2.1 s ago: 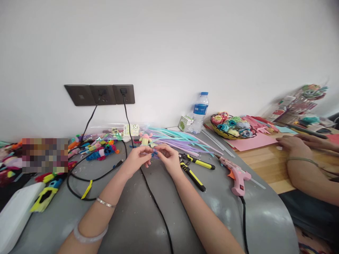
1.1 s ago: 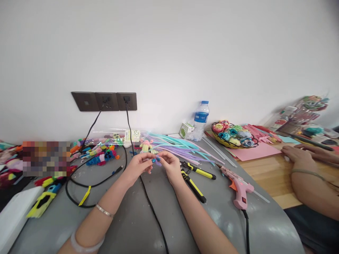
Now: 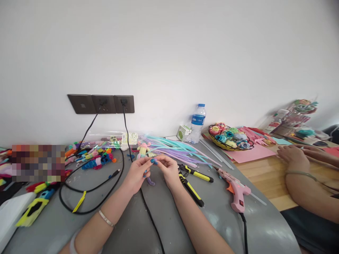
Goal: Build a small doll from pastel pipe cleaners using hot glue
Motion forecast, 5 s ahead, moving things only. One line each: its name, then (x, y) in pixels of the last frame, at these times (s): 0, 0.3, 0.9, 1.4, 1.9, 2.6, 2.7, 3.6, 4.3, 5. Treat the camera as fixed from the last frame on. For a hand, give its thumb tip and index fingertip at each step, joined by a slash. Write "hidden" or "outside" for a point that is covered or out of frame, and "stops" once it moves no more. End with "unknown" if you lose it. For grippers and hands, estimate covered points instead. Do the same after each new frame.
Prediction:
left hand: (156, 160)/(154, 163) (157, 160)/(154, 163) (150, 159)/(149, 158) (151, 162)/(152, 161) stops

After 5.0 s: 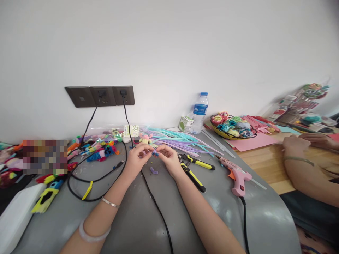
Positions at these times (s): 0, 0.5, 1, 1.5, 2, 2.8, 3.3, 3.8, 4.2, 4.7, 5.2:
right hand: (155, 152)/(156, 151) (155, 153)/(157, 152) (154, 155)/(156, 152) (154, 154)/(155, 153) (154, 154)/(156, 154) (157, 155)/(157, 155) (158, 156)/(159, 157) (158, 155)/(161, 156) (158, 154)/(160, 155) (158, 151)/(161, 150) (157, 152)/(158, 150)

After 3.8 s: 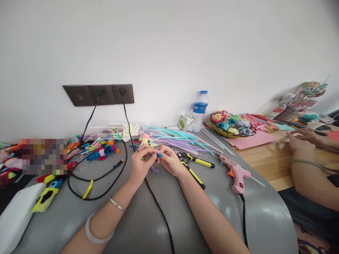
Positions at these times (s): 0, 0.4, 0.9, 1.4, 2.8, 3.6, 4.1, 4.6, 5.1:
small purple pipe cleaner coil: (158, 155) (158, 153) (158, 150) (157, 149) (157, 149) (156, 151) (156, 150) (156, 149) (159, 148)
left hand: (156, 152)/(158, 154) (156, 151)/(159, 152) (157, 149)/(157, 149) (156, 149)/(155, 148) (156, 151)/(156, 149) (155, 151)/(156, 152) (156, 150)/(155, 150) (154, 151)/(155, 150) (152, 170)/(154, 170)
right hand: (159, 154)/(161, 155) (159, 152)/(160, 153) (158, 150)/(161, 149) (157, 151)/(159, 148) (158, 149)/(158, 150) (158, 151)/(157, 151) (161, 147)/(156, 146) (158, 150)/(157, 148) (160, 148)/(160, 146)

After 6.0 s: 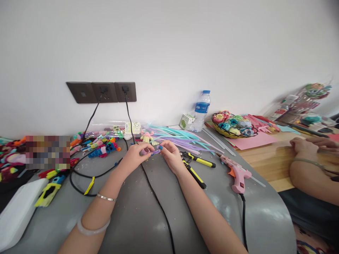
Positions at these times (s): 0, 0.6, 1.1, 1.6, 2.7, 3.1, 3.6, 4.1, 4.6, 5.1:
short folded purple pipe cleaner: (156, 152) (155, 151) (154, 151) (154, 150) (154, 153) (157, 160) (155, 156) (153, 154) (155, 150) (156, 150)
small purple pipe cleaner coil: (160, 147) (159, 148) (157, 150) (157, 149) (157, 151) (159, 148) (158, 150) (156, 152) (157, 149) (159, 150)
left hand: (150, 153)/(153, 152) (150, 153)/(152, 154) (150, 152)/(152, 154) (150, 151)/(151, 152) (150, 153)/(151, 153) (151, 158)/(152, 160) (150, 155)/(151, 155) (150, 152)/(152, 152) (153, 150)/(154, 148) (153, 150)/(154, 149)
right hand: (160, 147)/(161, 146) (158, 148)/(157, 149) (157, 149)/(156, 149) (158, 148)/(156, 150) (157, 150)/(157, 152) (159, 148)/(156, 147) (158, 149)/(155, 150) (156, 153)/(154, 150) (158, 150)/(156, 147) (161, 146)/(156, 149)

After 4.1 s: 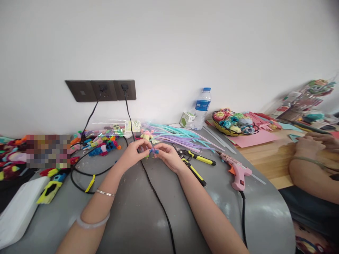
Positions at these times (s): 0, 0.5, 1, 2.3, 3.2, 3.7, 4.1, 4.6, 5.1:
short folded purple pipe cleaner: (153, 152) (155, 148) (156, 148) (155, 148) (155, 149) (156, 148) (156, 146) (157, 146) (159, 148)
small purple pipe cleaner coil: (156, 150) (157, 147) (159, 148) (157, 148) (157, 149) (160, 146) (161, 166) stops
right hand: (155, 151)/(154, 149) (158, 148)/(156, 145) (161, 144)/(156, 147) (156, 149)/(156, 147) (156, 150)/(156, 149) (160, 145)/(160, 144) (167, 166)/(161, 165) (231, 171)/(234, 178) unknown

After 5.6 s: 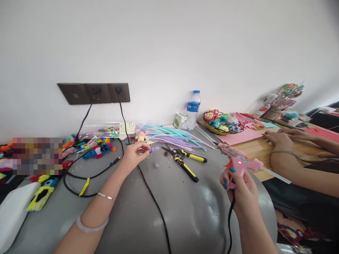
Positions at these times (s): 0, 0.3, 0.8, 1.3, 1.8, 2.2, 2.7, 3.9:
pink hot glue gun: (239, 162) (195, 162) (176, 161) stops
right hand: (228, 167)/(229, 173) (195, 170)/(183, 174) (174, 168)/(169, 176) (172, 170)/(173, 184) (172, 170)/(173, 184) (172, 171)/(175, 185) stops

